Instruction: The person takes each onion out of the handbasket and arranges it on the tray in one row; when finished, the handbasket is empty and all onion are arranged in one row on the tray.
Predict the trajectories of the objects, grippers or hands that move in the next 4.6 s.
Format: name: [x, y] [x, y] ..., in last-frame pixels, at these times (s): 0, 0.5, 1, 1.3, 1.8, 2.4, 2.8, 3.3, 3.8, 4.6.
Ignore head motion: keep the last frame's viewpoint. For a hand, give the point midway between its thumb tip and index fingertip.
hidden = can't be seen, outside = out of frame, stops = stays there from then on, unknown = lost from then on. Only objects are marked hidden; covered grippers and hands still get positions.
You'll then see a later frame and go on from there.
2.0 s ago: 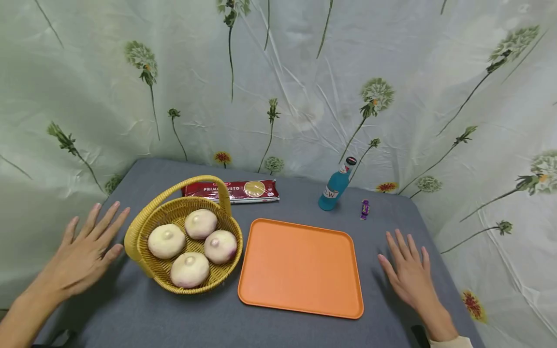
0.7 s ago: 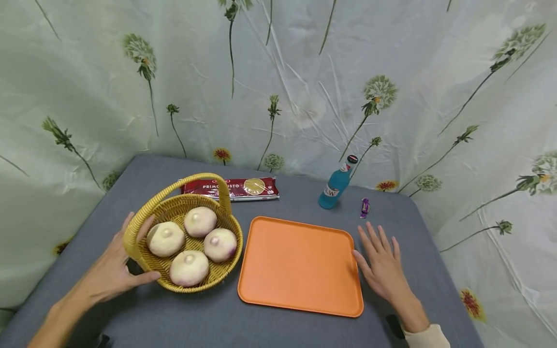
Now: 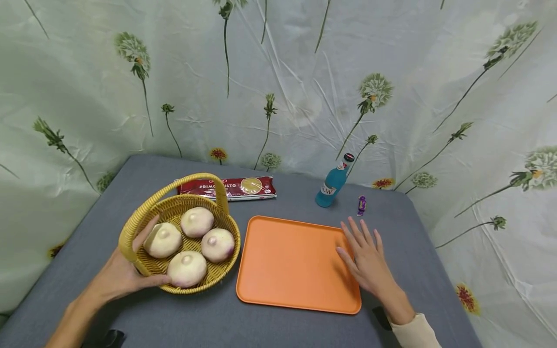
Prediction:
right hand: [337, 237] [317, 236] [300, 233] [291, 233] unknown

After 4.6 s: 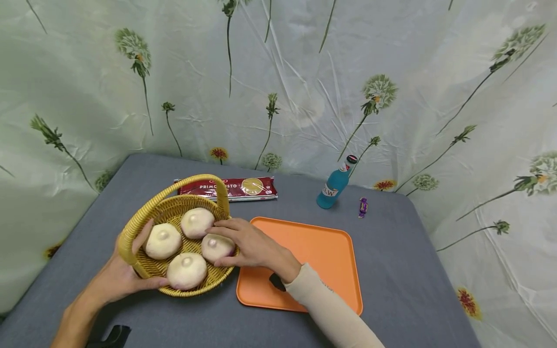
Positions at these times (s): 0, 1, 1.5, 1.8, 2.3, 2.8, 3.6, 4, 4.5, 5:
white and purple onion: [218, 248] [218, 249] [218, 249] [217, 248] [221, 241] [237, 234] [268, 231] [289, 229] [315, 229] [332, 230]
right hand: [207, 250] [209, 248] [208, 250] [208, 249] [215, 244] [231, 237] [265, 234] [285, 232] [312, 231] [329, 232]

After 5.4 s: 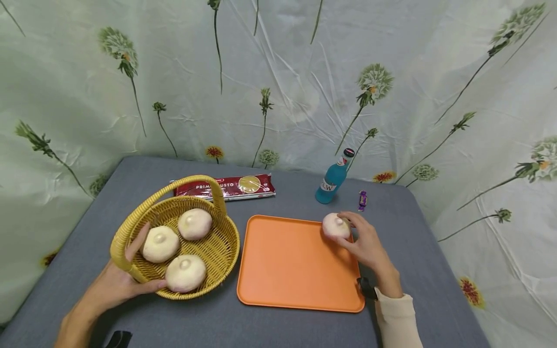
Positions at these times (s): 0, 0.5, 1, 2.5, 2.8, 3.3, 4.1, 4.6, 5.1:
right hand: [334, 228] [337, 231] [339, 234] [338, 235] [337, 233] [328, 228] [299, 229] [280, 233] [260, 240]

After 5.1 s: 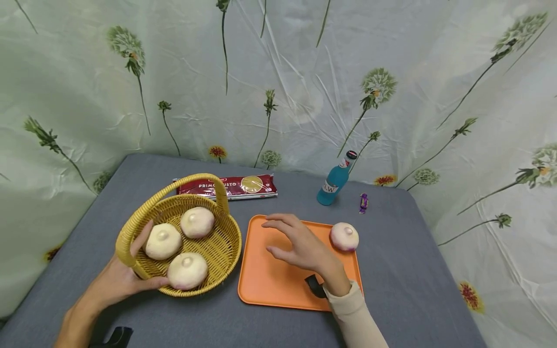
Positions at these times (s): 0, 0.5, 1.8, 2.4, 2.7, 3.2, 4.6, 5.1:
right hand: [262, 240] [245, 246] [195, 269] [185, 265] [184, 270] stops

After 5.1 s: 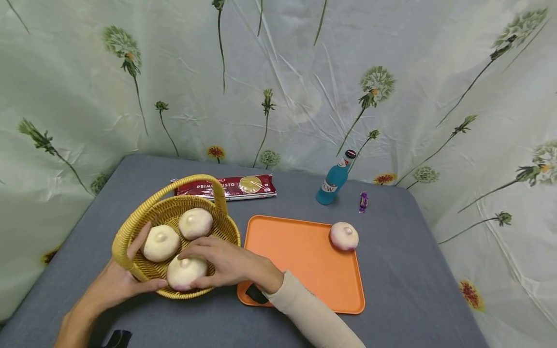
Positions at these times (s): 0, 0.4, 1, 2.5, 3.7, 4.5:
white and purple onion: [187, 273] [189, 264] [205, 256] [267, 237] [303, 224] [316, 226]
right hand: [181, 274] [184, 267] [201, 259] [264, 241] [300, 227] [313, 226]

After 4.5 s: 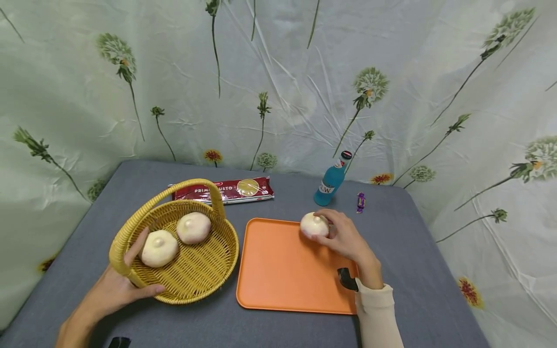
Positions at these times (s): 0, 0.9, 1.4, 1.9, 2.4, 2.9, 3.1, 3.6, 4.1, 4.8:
right hand: [311, 228] [313, 230] [312, 231] [312, 233] [311, 235] [311, 236] [311, 235] [310, 234] [307, 233] [287, 236]

